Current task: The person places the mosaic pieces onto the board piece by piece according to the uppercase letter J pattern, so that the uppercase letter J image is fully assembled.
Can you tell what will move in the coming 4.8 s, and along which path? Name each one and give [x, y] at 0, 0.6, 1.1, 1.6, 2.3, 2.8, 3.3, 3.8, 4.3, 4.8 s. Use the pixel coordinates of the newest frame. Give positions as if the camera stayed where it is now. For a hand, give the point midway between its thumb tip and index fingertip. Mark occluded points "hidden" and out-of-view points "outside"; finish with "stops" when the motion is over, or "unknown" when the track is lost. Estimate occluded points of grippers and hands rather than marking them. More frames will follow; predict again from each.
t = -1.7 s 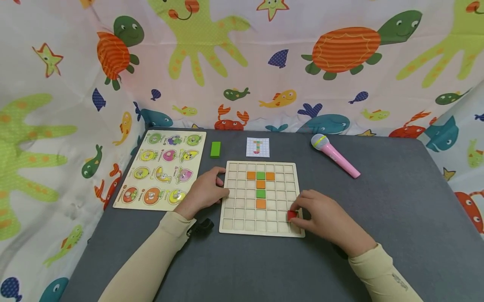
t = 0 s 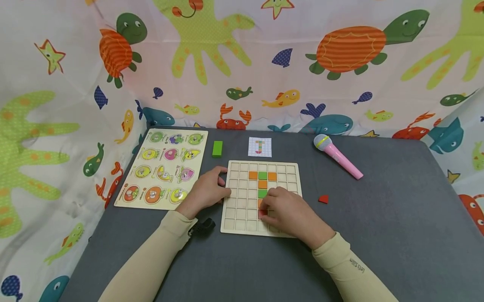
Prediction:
red quarter-circle mosaic tile: [324, 199] [324, 199] [324, 199] [323, 199] [322, 199] [319, 198] [288, 198] [255, 206] [251, 211] [251, 211]
right hand: [264, 214] [264, 213] [275, 207] [317, 206] [324, 203] [321, 201] [290, 199] [258, 208] [254, 212] [255, 214]

